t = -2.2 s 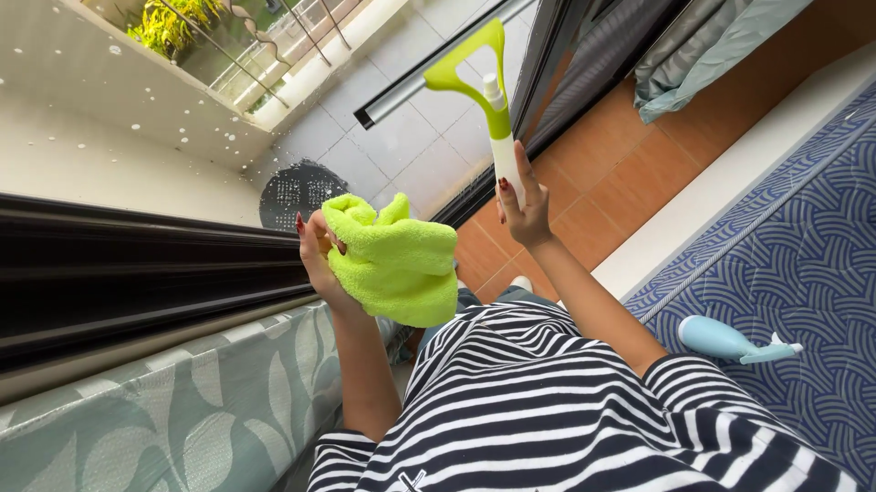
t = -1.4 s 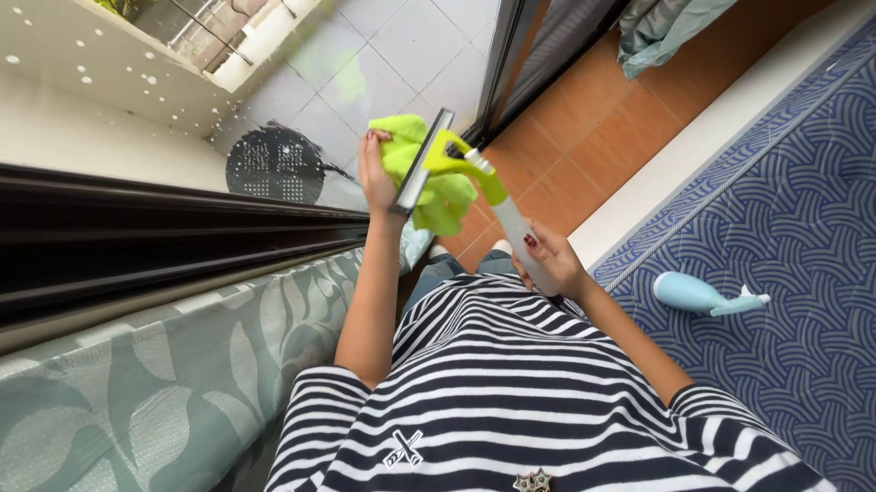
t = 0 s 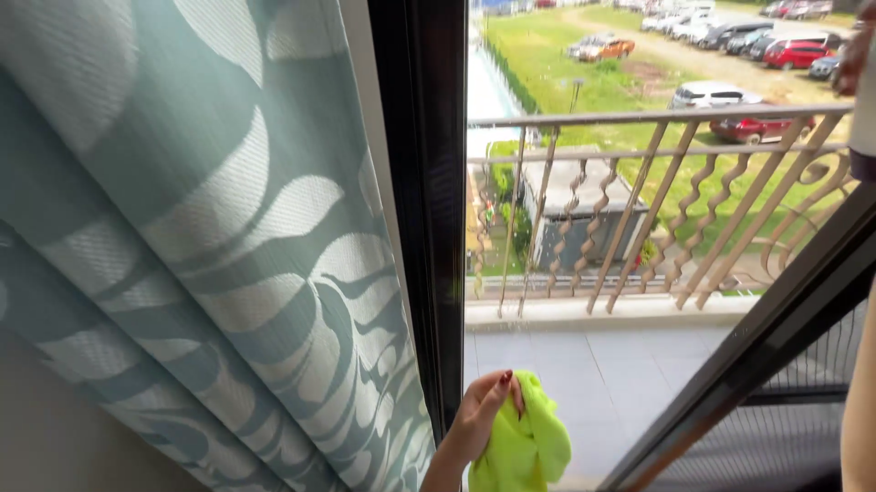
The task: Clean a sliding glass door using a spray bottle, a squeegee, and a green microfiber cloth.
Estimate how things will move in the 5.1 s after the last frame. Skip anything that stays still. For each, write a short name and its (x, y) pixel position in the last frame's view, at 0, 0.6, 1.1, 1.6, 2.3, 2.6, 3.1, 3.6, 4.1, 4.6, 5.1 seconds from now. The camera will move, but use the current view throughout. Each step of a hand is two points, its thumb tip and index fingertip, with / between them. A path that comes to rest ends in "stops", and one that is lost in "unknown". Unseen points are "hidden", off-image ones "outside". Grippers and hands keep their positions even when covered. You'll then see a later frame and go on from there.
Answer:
green and white squeegee: hidden hidden (701, 31) (696, 45) (610, 304) (594, 361) (578, 423) (592, 433) outside outside (667, 445)
green microfiber cloth: (523, 437) (503, 359) (513, 368) (516, 413) (536, 450) (541, 465) outside outside (582, 485) (575, 482) outside
left hand: (505, 379)/(515, 407) (480, 333)/(489, 359) (492, 338)/(500, 363) (503, 356)/(512, 384) (497, 382)/(514, 404) (511, 396)/(525, 417) (514, 427)/(526, 442) (512, 442)/(523, 455) (536, 426)/(551, 432) (528, 420)/(548, 431) (490, 450)/(504, 460)

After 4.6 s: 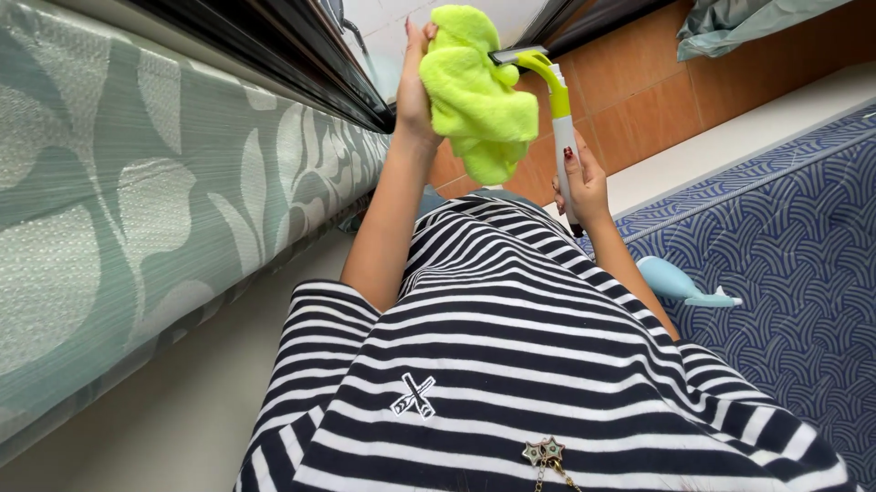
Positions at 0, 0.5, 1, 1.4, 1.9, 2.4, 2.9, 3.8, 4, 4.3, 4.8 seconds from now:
green and white squeegee: (560, 104) (599, 12) (546, 8) (526, 51) (472, 145) (495, 110) (368, 66) (424, 63) (444, 75) (461, 78) (472, 160)
green microfiber cloth: (475, 96) (434, 141) (416, 158) (401, 154) (427, 135) (382, 193) (393, 209) (386, 218) (388, 222) (399, 220) (420, 176)
left hand: (407, 25)/(437, 35) (365, 85)/(385, 94) (343, 102)/(365, 116) (333, 106)/(356, 110) (360, 90)/(377, 93) (321, 166)/(338, 163) (336, 177)/(352, 178) (332, 183)/(347, 188) (334, 182)/(350, 189) (346, 176)/(362, 184) (364, 145)/(383, 138)
right hand: (568, 153)/(567, 127) (577, 84)/(614, 43) (526, 74)/(559, 36) (516, 108)/(538, 74) (502, 189)/(489, 192) (533, 149)/(535, 120) (442, 70)/(430, 40) (454, 93)/(454, 61) (462, 109)/(469, 81) (467, 123)/(477, 99) (497, 198)/(482, 197)

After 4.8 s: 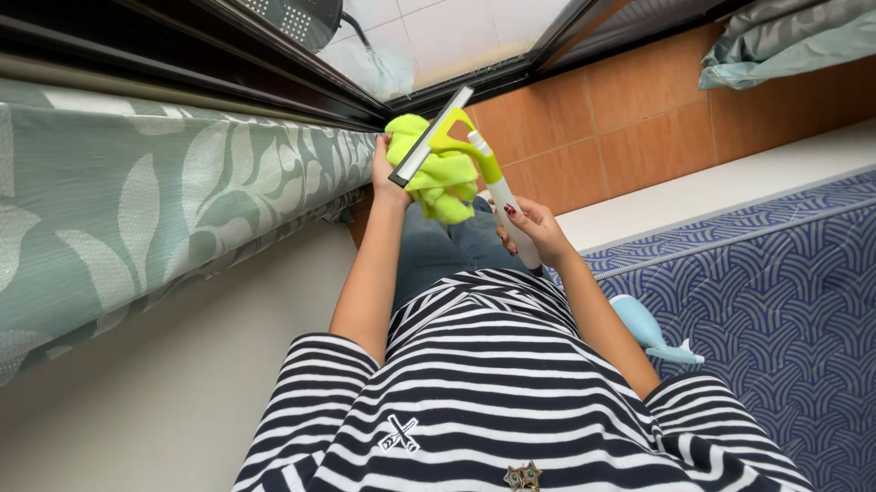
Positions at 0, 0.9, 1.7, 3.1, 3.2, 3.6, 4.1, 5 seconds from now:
green and white squeegee: (489, 167) (549, 134) (651, 30) (605, 58) (601, 56) (545, 85) (472, 129) (461, 198)
green microfiber cloth: (434, 172) (441, 153) (411, 179) (433, 178) (437, 174) (442, 173) (431, 184) (435, 184)
left hand: (379, 136)/(399, 130) (389, 93)/(396, 112) (365, 130)/(389, 125) (397, 110)/(402, 126) (401, 107)/(407, 123) (413, 104)/(418, 121) (402, 119)/(421, 125) (403, 127)/(423, 132)
right hand: (509, 210)/(495, 206) (551, 173)/(542, 169) (641, 34)/(659, 2) (600, 88)/(583, 84) (591, 90)/(572, 85) (539, 115)/(511, 110) (473, 157)/(448, 159) (483, 227)/(461, 235)

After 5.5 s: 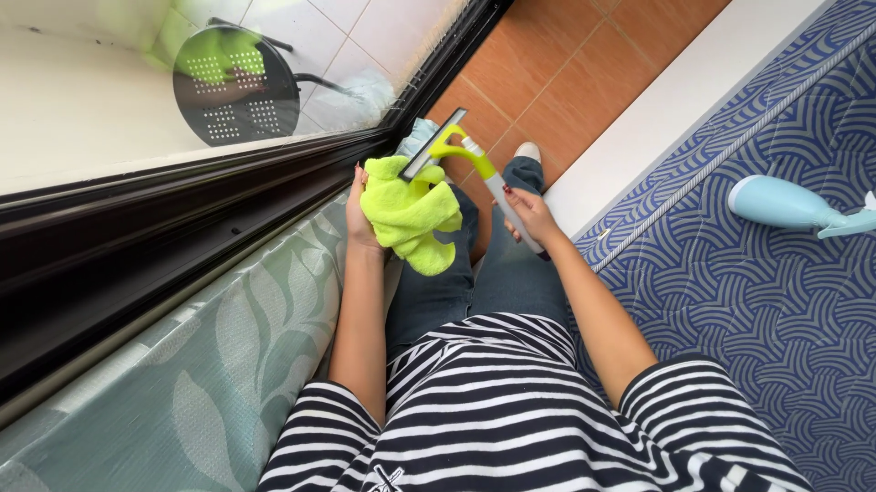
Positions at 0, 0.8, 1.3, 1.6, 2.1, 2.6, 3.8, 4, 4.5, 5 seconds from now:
green and white squeegee: (485, 167) (397, 135) (397, 126) (434, 108) (476, 101) (535, 163) (421, 170) (399, 159) (437, 122) (449, 132)
green microfiber cloth: (408, 213) (419, 244) (421, 253) (429, 259) (437, 250) (477, 189) (453, 246) (451, 241) (449, 242) (457, 253)
left hand: (357, 168)/(374, 171) (375, 196)/(387, 202) (377, 204)/(386, 215) (389, 210)/(397, 220) (401, 200)/(410, 212) (419, 159)/(432, 162) (408, 213)/(420, 218) (406, 210)/(416, 217) (401, 211)/(409, 221) (409, 219)/(418, 227)
right hand: (509, 190)/(493, 202) (444, 126)/(434, 101) (439, 117)/(428, 94) (472, 108)/(468, 86) (501, 129)/(512, 111) (561, 189)/(544, 200) (461, 169)/(464, 137) (439, 156)/(440, 123) (481, 125)/(481, 98) (476, 144)/(470, 134)

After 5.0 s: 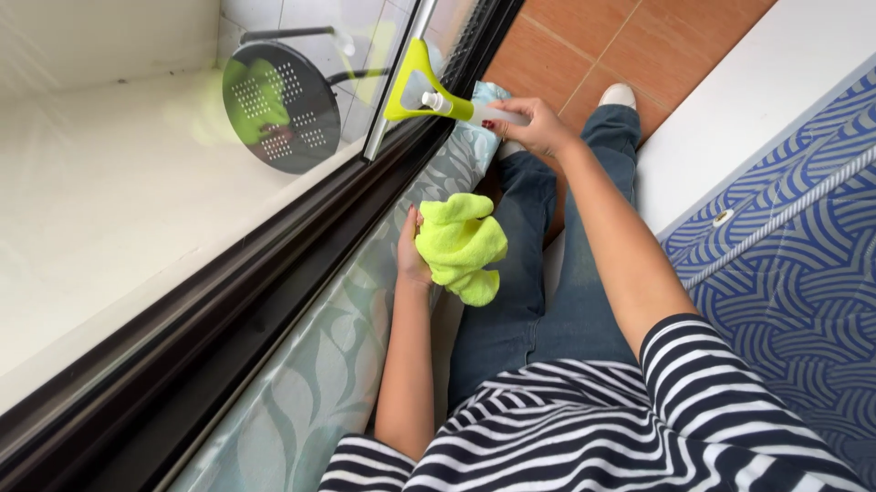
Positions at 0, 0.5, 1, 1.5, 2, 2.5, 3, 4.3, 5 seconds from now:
green and white squeegee: (460, 109) (456, 101) (473, 118) (526, 113) (517, 146) (541, 20) outside (477, 64) (509, 92)
green microfiber cloth: (461, 246) (469, 234) (470, 238) (461, 195) (486, 161) (460, 196) (475, 220) (481, 209) (442, 169)
left hand: (411, 206)/(421, 217) (422, 196)/(428, 215) (426, 194)/(430, 218) (417, 163)/(428, 167) (434, 130)/(449, 125) (407, 169)/(430, 156) (425, 181)/(445, 179) (425, 172)/(444, 178) (389, 151)/(405, 144)
right hand: (489, 126)/(484, 111) (481, 117)/(471, 105) (499, 132)/(493, 123) (554, 133)/(542, 143) (548, 164)/(537, 174) (560, 53)/(536, 72) (567, 9)/(550, 34) (494, 87)/(482, 123) (528, 113)/(514, 159)

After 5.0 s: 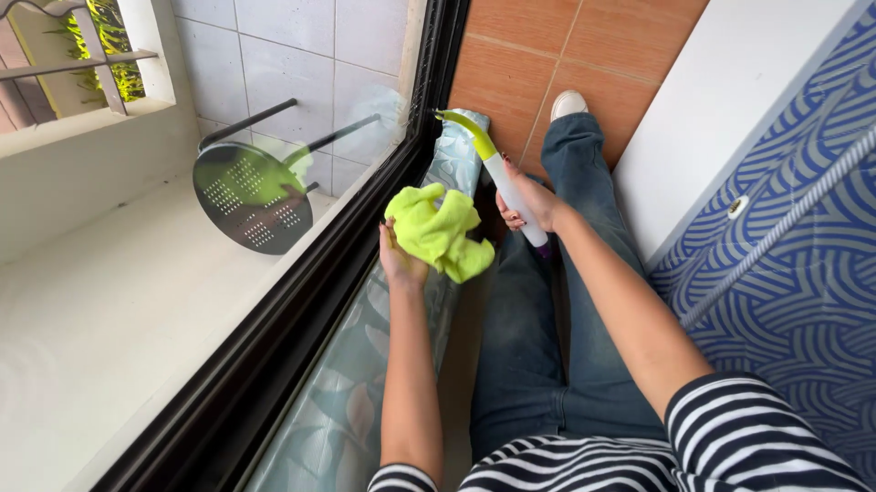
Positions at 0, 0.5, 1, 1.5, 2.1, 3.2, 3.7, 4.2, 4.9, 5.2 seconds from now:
green and white squeegee: (485, 148) (473, 223) (516, 166) (531, 73) (500, 10) (457, 142) (466, 157) (464, 200) (438, 212) (441, 218)
green microfiber cloth: (438, 232) (453, 185) (452, 219) (447, 232) (463, 254) (481, 259) (449, 246) (453, 219) (458, 193) (454, 203)
left hand: (382, 226)/(396, 217) (390, 191)/(398, 181) (388, 206)/(406, 190) (388, 228)/(409, 206) (407, 240)/(424, 232) (422, 245)/(437, 245) (400, 240)/(420, 222) (395, 207)/(416, 187) (473, 243)/(463, 200) (465, 226)/(458, 210)
right hand: (509, 163)/(507, 210) (506, 231)/(520, 258) (542, 175)/(548, 207) (540, 98)/(527, 141) (513, 34)/(494, 81) (472, 156)/(469, 195) (483, 167)/(489, 206) (486, 223)/(502, 221) (481, 206)/(478, 204) (504, 188)/(495, 192)

